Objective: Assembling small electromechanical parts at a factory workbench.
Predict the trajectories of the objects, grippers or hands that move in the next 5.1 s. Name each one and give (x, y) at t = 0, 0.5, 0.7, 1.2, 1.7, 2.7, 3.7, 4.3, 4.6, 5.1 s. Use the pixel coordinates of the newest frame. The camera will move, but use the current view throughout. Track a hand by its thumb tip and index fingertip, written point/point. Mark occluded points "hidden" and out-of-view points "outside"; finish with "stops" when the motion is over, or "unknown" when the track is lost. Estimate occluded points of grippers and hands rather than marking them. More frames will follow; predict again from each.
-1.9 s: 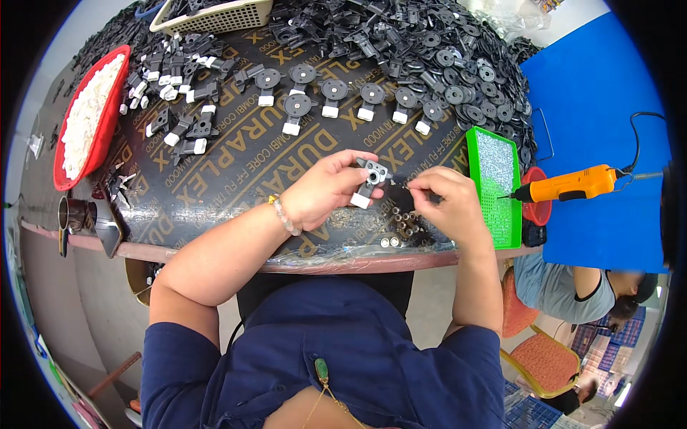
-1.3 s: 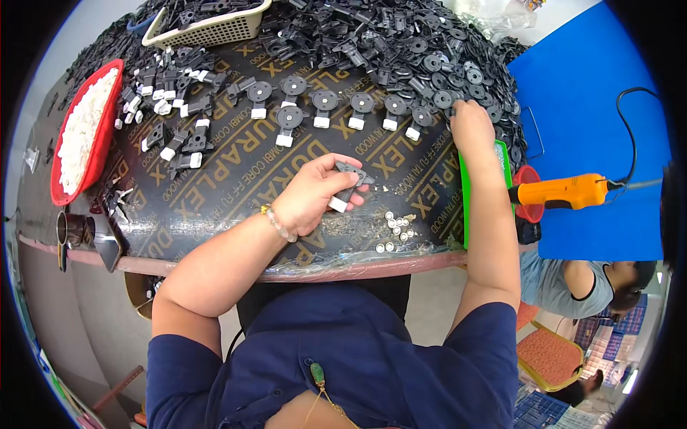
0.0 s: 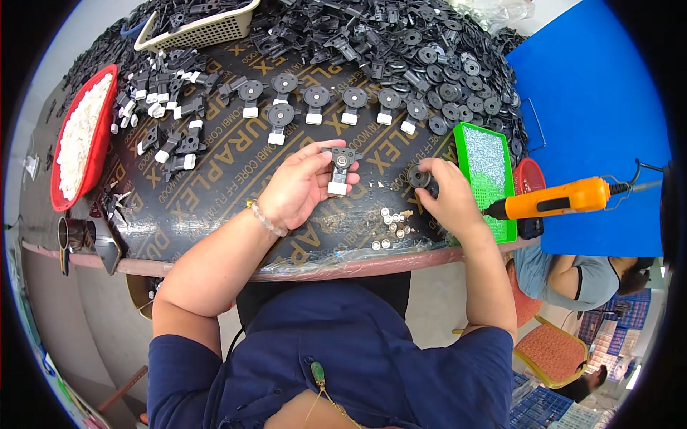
black bracket with white end: (340, 169) (337, 162) (337, 159) (342, 167) (339, 165) hidden (313, 122) stops
black plastic disc: (419, 177) (390, 184) (388, 175) (342, 150) (340, 147) hidden (316, 108) stops
black plastic disc: (432, 188) hidden hidden hidden hidden hidden (427, 170) stops
black bracket with white end: hidden hidden hidden hidden hidden hidden (341, 155) (346, 167) (354, 179) (342, 174)
small metal bearing: hidden hidden hidden hidden hidden hidden hidden (398, 217) (374, 176) hidden
left hand: (327, 152)/(345, 144) (324, 147)/(339, 139) (323, 145)/(337, 137) (325, 146)/(340, 135) (320, 142)/(339, 132) (379, 234)/(386, 210) (342, 160)/(345, 130) (341, 165)/(347, 145) (349, 177)/(360, 157) (345, 164)/(354, 153)
right hand: (420, 192)/(424, 173) (407, 196)/(383, 163) (396, 190)/(384, 162) (347, 167)/(345, 133) (347, 164)/(338, 130) (276, 121)/(264, 91) (421, 196)/(420, 190) (409, 221)/(408, 215) (387, 180)/(386, 174) (445, 121)/(446, 111)

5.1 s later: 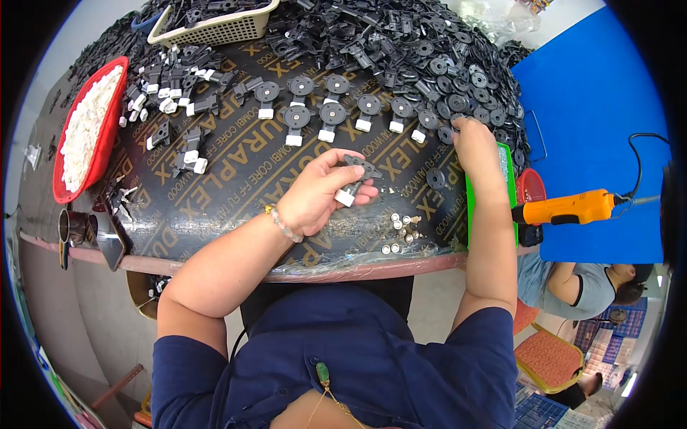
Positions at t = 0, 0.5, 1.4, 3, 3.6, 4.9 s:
black bracket with white end: (355, 179) (348, 175) (348, 165) hidden hidden hidden
black plastic disc: (456, 123) (435, 145) (369, 154) hidden hidden (358, 126)
black bracket with white end: hidden hidden hidden hidden (265, 43) (363, 161)
left hand: (359, 169)/(367, 159) (356, 168)/(358, 155) (339, 153)/(350, 143) (304, 134)/(299, 111) (303, 129)/(303, 110) (355, 171)/(368, 153)
right hand: (453, 131)/(454, 121) (435, 151)/(439, 141) (375, 176)/(369, 136) (267, 51)/(272, 43) (274, 50)/(271, 38) (412, 223)/(409, 217)

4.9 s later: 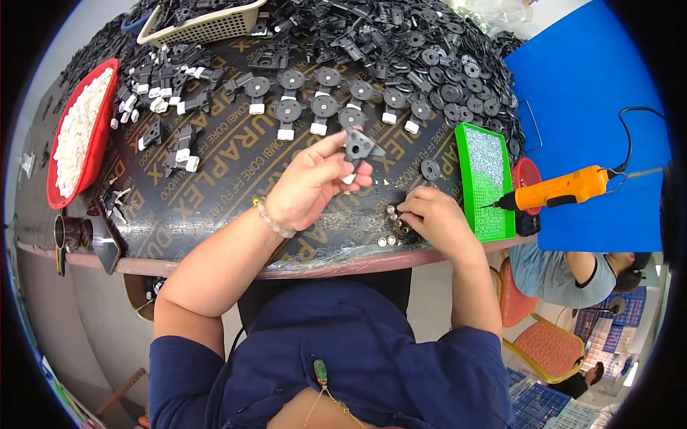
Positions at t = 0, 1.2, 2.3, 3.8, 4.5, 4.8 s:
black bracket with white end: (356, 153) (356, 179) (340, 148) (373, 135) stops
black plastic disc: hidden (437, 98) (361, 125) (379, 122) stops
left hand: (349, 163)/(362, 145) (359, 170)/(360, 157) (327, 134)/(338, 123) (351, 150)/(361, 156) (296, 114)/(312, 125) (309, 117)/(270, 89)
right hand: (408, 215)/(405, 209) (438, 102)/(439, 94) (350, 144)/(363, 113) (367, 96)/(375, 76) (270, 28)/(271, 27) (282, 46)/(281, 38)

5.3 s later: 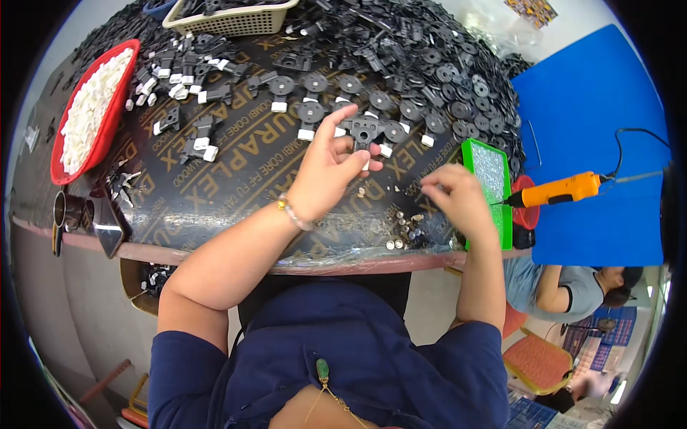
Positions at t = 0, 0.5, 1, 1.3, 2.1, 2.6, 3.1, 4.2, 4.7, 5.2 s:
black bracket with white end: (364, 138) (374, 181) (376, 188) (365, 182) (358, 149) (358, 158) (417, 131) hidden hidden (444, 140)
black plastic disc: hidden hidden hidden (464, 120) (383, 123) (367, 134) (427, 115) hidden hidden (453, 130)
black bracket with white end: hidden hidden hidden hidden hidden hidden hidden hidden (329, 30) (352, 135)
small metal bearing: hidden (403, 197) (379, 179) (374, 169) (360, 141) hidden hidden hidden hidden hidden
left hand: (368, 154)/(354, 110) (371, 186)/(378, 158) (378, 190)/(381, 168) (373, 174)/(374, 164) (349, 134)/(357, 126) (347, 134)/(356, 125) (349, 137)/(359, 125) (336, 126)/(350, 124) (339, 126)/(349, 120) (352, 131)/(349, 115)
right hand: (426, 186)/(428, 180) (403, 202)/(407, 200) (403, 165)/(405, 154) (462, 126)/(463, 122) (382, 142)/(388, 121) (367, 156)/(370, 120) (424, 134)/(433, 105) (307, 32)/(302, 31) (346, 35)/(343, 18) (405, 184)/(408, 176)

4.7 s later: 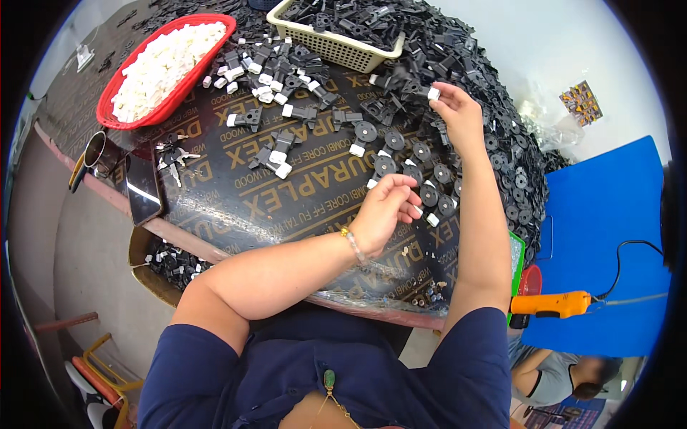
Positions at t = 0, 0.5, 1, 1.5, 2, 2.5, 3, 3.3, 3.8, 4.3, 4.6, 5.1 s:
black bracket with white end: (419, 93) (411, 197) (412, 228) (410, 239) (402, 233) (401, 231) (405, 228) (404, 222) (405, 226) (436, 229) (447, 224) hidden
black plastic disc: hidden hidden hidden hidden hidden (491, 213) (438, 241) (426, 245) (430, 225) (452, 220) (460, 216) hidden
small metal bearing: hidden hidden hidden (422, 235) (420, 231) (418, 227) (415, 223) (414, 218) hidden hidden hidden hidden
left hand: (406, 188)/(414, 184) (418, 197)/(416, 180) (422, 236)/(428, 212) (419, 248)/(429, 228) (417, 232)/(421, 225) (417, 229)/(422, 221) (412, 214)/(420, 211) (408, 208)/(418, 205) (407, 211)/(420, 209) (412, 216)/(418, 204) (417, 220)/(422, 212) (409, 201)/(414, 210)
right hand: (432, 104)/(433, 86) (442, 252)/(447, 246) (435, 277)/(437, 274) (431, 238)/(436, 234) (504, 216)/(502, 209) (488, 222)/(492, 209) (445, 249)/(451, 240) (432, 267)/(437, 251) (428, 242)/(440, 213) (448, 237)/(458, 207) (453, 229)/(462, 208) (385, 101)/(383, 90)

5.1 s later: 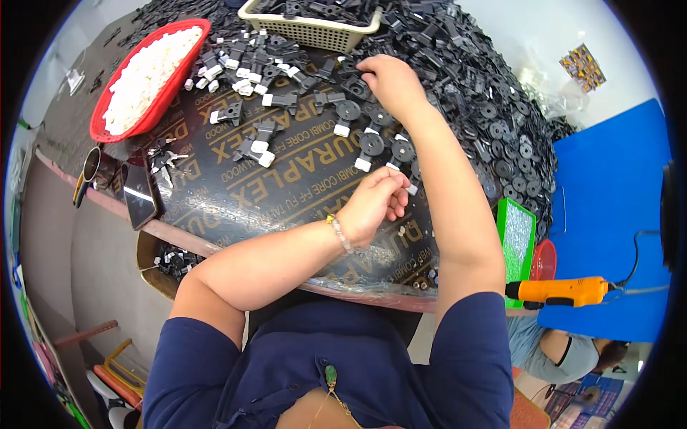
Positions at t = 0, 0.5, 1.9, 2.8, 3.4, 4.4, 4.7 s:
black bracket with white end: hidden (355, 59) (411, 211) (413, 216) (415, 224) (404, 216) (408, 216)
left hand: (402, 179)/(408, 188) (404, 178)/(413, 185) (413, 214)/(420, 192) (413, 217)/(422, 199) (418, 225)/(426, 206) (412, 208)/(419, 204) (413, 202)/(420, 201)
right hand: (368, 78)/(365, 68) (359, 69)/(356, 58) (433, 275)/(433, 268) (440, 256)/(439, 253) (444, 241)/(444, 238) (503, 170)/(512, 161) (512, 173)/(518, 166)

